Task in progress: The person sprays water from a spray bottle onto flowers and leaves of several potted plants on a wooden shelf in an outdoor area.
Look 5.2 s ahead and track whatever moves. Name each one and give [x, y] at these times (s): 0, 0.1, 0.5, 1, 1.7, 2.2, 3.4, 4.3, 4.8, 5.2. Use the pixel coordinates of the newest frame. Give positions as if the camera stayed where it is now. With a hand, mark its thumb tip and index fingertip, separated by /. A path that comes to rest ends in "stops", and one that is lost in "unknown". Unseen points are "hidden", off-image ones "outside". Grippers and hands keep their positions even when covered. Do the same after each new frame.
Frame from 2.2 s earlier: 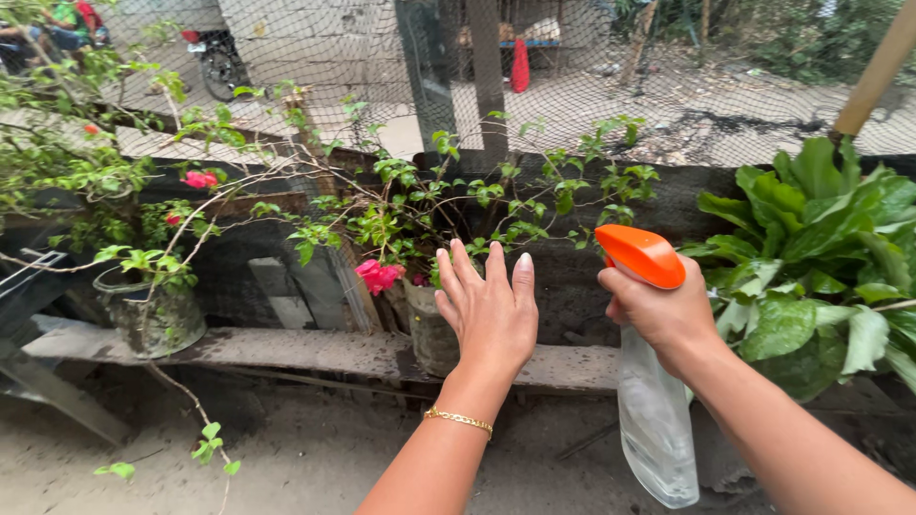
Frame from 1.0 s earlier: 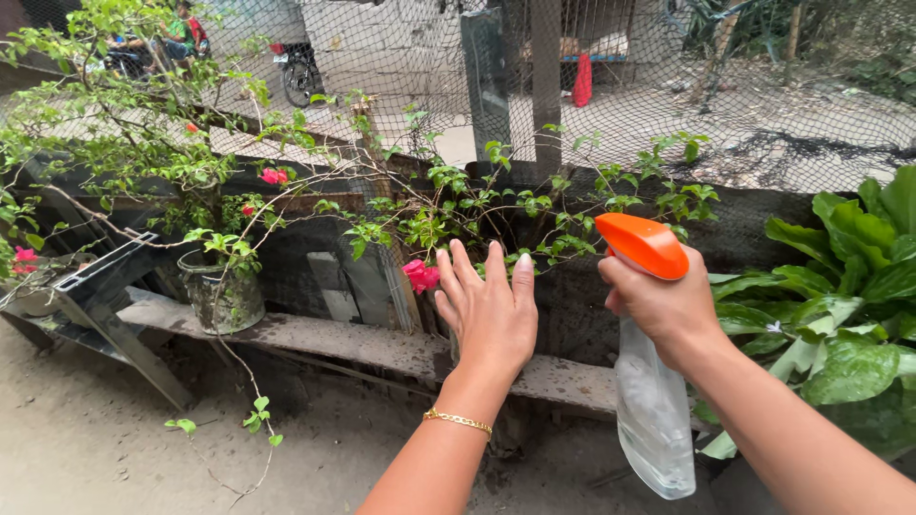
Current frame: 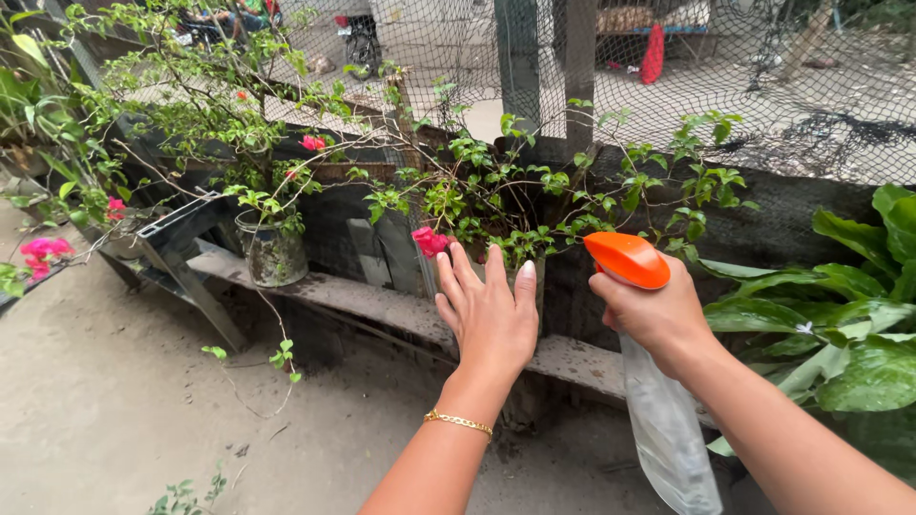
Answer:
clear spray bottle with orange trigger head: [653, 375] [660, 383] [665, 388] [625, 378] [545, 380] [504, 353] [407, 393] [418, 417] [434, 424] [433, 407]
left hand: [529, 270]/[492, 248] [531, 273]/[493, 253] [537, 285]/[497, 263] [493, 284]/[454, 263] [436, 280]/[408, 257] [488, 331]/[455, 251] [448, 288]/[431, 291] [467, 320]/[448, 308] [493, 332]/[470, 319] [489, 320]/[469, 312]
right hand: [594, 279]/[600, 272] [603, 284]/[607, 284] [608, 290]/[614, 286] [577, 283]/[581, 287] [531, 283]/[536, 291] [486, 274]/[510, 262] [574, 310]/[603, 303] [650, 380]/[664, 370] [662, 393]/[674, 382] [604, 355]/[628, 342]

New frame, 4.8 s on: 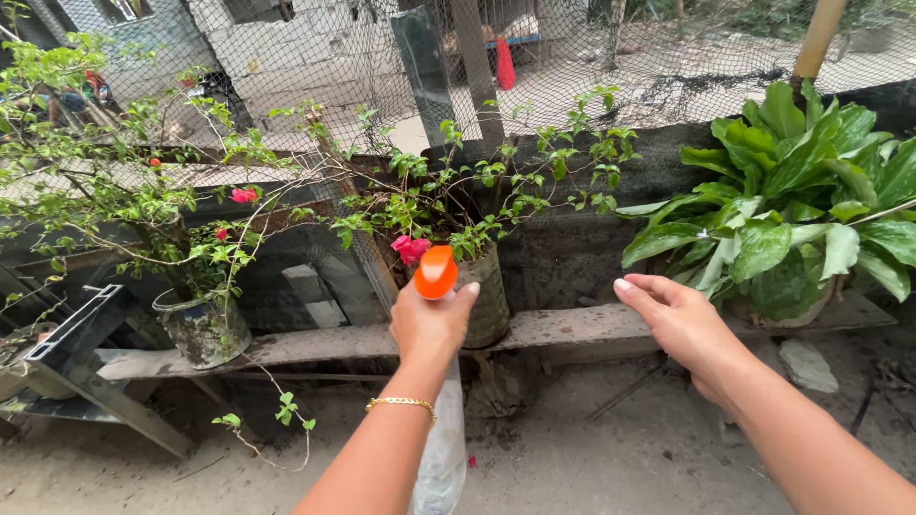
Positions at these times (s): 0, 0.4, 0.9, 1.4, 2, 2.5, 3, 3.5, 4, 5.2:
clear spray bottle with orange trigger head: [449, 389] [442, 378] [419, 364] [398, 363] [370, 359] [363, 369] [374, 374] [398, 368] [423, 366] [408, 377]
left hand: [475, 290]/[450, 289] [466, 284]/[445, 285] [444, 270]/[426, 251] [422, 275]/[407, 266] [400, 282]/[387, 271] [394, 285]/[383, 274] [410, 287]/[397, 279] [435, 278]/[422, 281] [460, 274]/[445, 275] [433, 285]/[419, 292]
right hand: [622, 285]/[627, 281] [570, 273]/[583, 263] [514, 269]/[538, 219] [500, 262]/[529, 216] [464, 272]/[494, 228] [465, 277]/[495, 225] [476, 278]/[508, 230] [510, 276]/[547, 227] [541, 288]/[579, 241] [530, 295]/[567, 249]

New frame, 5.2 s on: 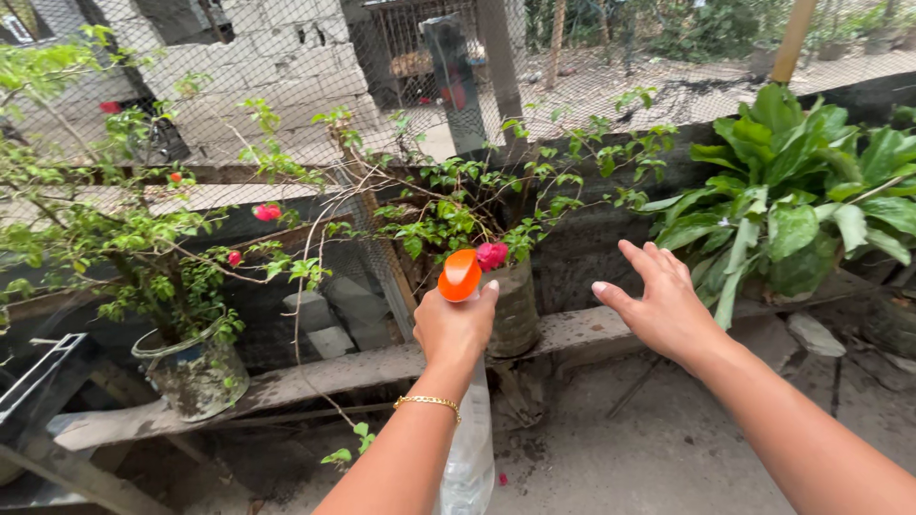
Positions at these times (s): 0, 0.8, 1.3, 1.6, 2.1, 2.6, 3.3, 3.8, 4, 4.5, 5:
clear spray bottle with orange trigger head: [475, 389] [413, 386] [353, 379] [325, 379] [275, 393] [235, 397] [172, 411] [139, 414] [141, 402] [189, 350] [229, 343]
left hand: [494, 287]/[475, 297] [420, 283]/[407, 290] [357, 279]/[344, 280] [325, 283]/[312, 288] [270, 292]/[255, 295] [227, 297]/[213, 298] [155, 313]/[140, 320] [114, 298]/[115, 307] [125, 290]/[111, 290] [100, 290]/[119, 276] [120, 306]/[105, 301]
right hand: [598, 291]/[625, 242] [513, 288]/[537, 240] [434, 293]/[451, 248] [398, 292]/[413, 242] [294, 303]/[304, 218] [243, 322]/[227, 252] [197, 357]/[184, 296] [132, 385]/[128, 309] [113, 363]/[117, 317] [140, 294]/[149, 277] [170, 282]/[181, 276]

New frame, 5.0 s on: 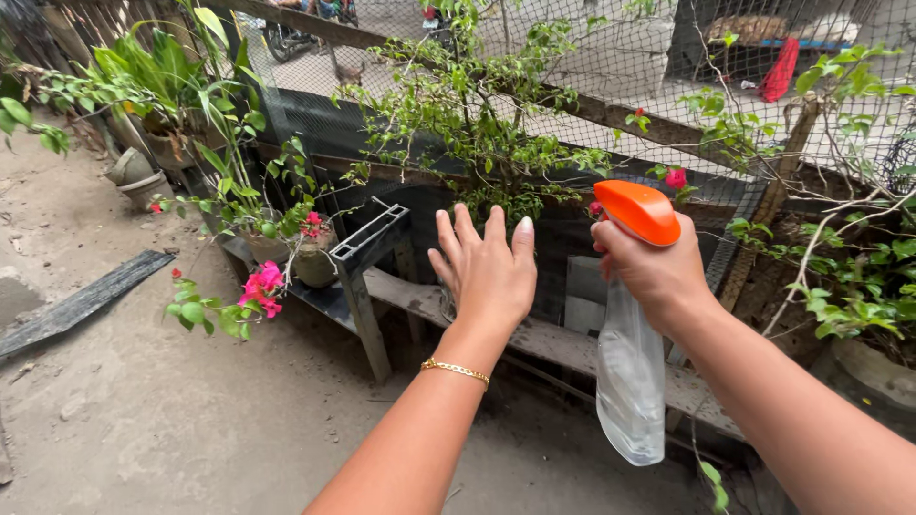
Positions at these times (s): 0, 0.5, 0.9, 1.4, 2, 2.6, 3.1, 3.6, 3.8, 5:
clear spray bottle with orange trigger head: [630, 326] [653, 328] [668, 325] [653, 335] [631, 331] [663, 330] [672, 328] [673, 315] [676, 319] [566, 292]
left hand: [527, 228]/[495, 210] [523, 229]/[490, 212] [524, 226]/[488, 208] [515, 240]/[477, 219] [493, 244]/[456, 224] [524, 238]/[487, 219] [539, 241]/[503, 222] [541, 237]/[504, 215] [548, 234]/[509, 212] [452, 238]/[419, 224]
right hand: [597, 226]/[600, 222] [624, 220]/[624, 214] [633, 217]/[638, 208] [614, 231]/[618, 217] [585, 235]/[589, 230] [623, 229]/[628, 230] [646, 223]/[645, 224] [648, 215]/[646, 211] [645, 220]/[645, 222] [539, 209]/[542, 209]

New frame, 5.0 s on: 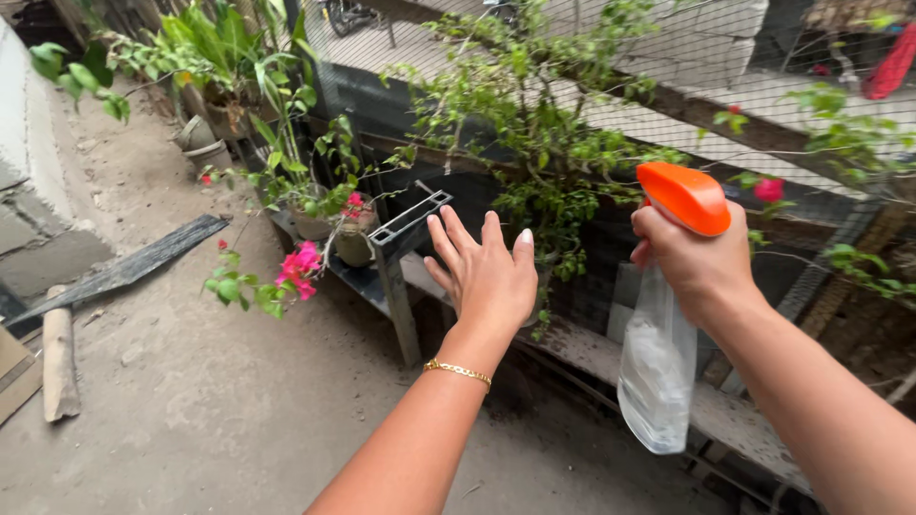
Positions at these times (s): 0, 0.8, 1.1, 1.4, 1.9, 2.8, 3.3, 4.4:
clear spray bottle with orange trigger head: [661, 315] [475, 306] [416, 304] [392, 297] [385, 304] [357, 277] [345, 254] [320, 284]
left hand: [527, 237]/[489, 217] [387, 231]/[360, 215] [336, 231]/[310, 215] [309, 237]/[285, 224] [289, 245]/[266, 233] [279, 236]/[249, 225] [277, 228]/[245, 218] [241, 237]/[212, 223]
right hand: [638, 213]/[641, 212] [442, 232]/[448, 223] [385, 226]/[393, 228] [361, 223]/[368, 219] [348, 230]/[357, 232] [314, 215]/[319, 208] [301, 199]/[307, 195] [276, 220]/[284, 216]

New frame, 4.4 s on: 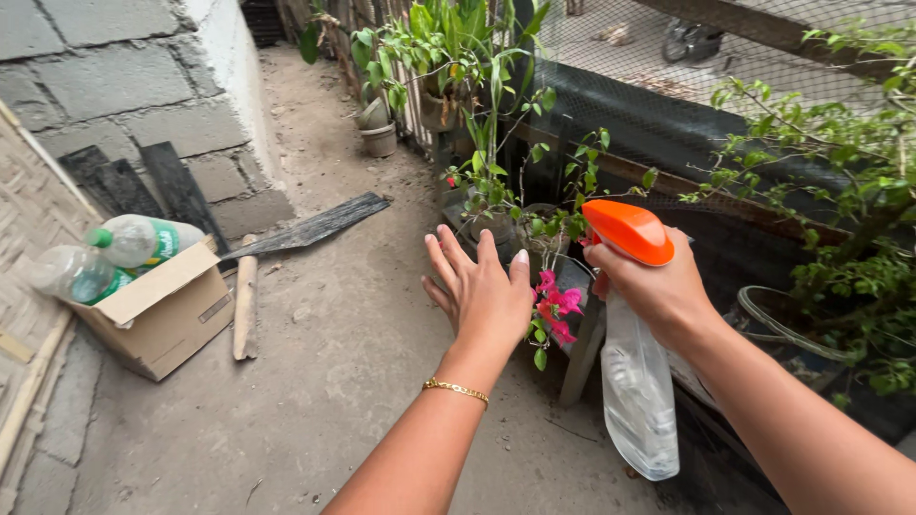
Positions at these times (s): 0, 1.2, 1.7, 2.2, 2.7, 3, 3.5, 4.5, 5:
clear spray bottle with orange trigger head: [634, 343] [699, 493] outside outside outside outside outside [699, 436] [707, 365]
left hand: [522, 258]/[482, 233] [527, 328]/[503, 274] [519, 359]/[494, 298] [510, 380]/[475, 317] [536, 376]/[502, 313] [545, 369]/[512, 307] [538, 355]/[507, 294] [563, 320]/[525, 265] [579, 276]/[542, 226]
right hand: [589, 252]/[591, 246] [638, 361]/[642, 357] [612, 390]/[613, 388] [604, 413]/[603, 402] [659, 405]/[657, 396] [661, 396]/[665, 396] [650, 373]/[656, 379] [657, 312]/[663, 304] [669, 266]/[675, 261]

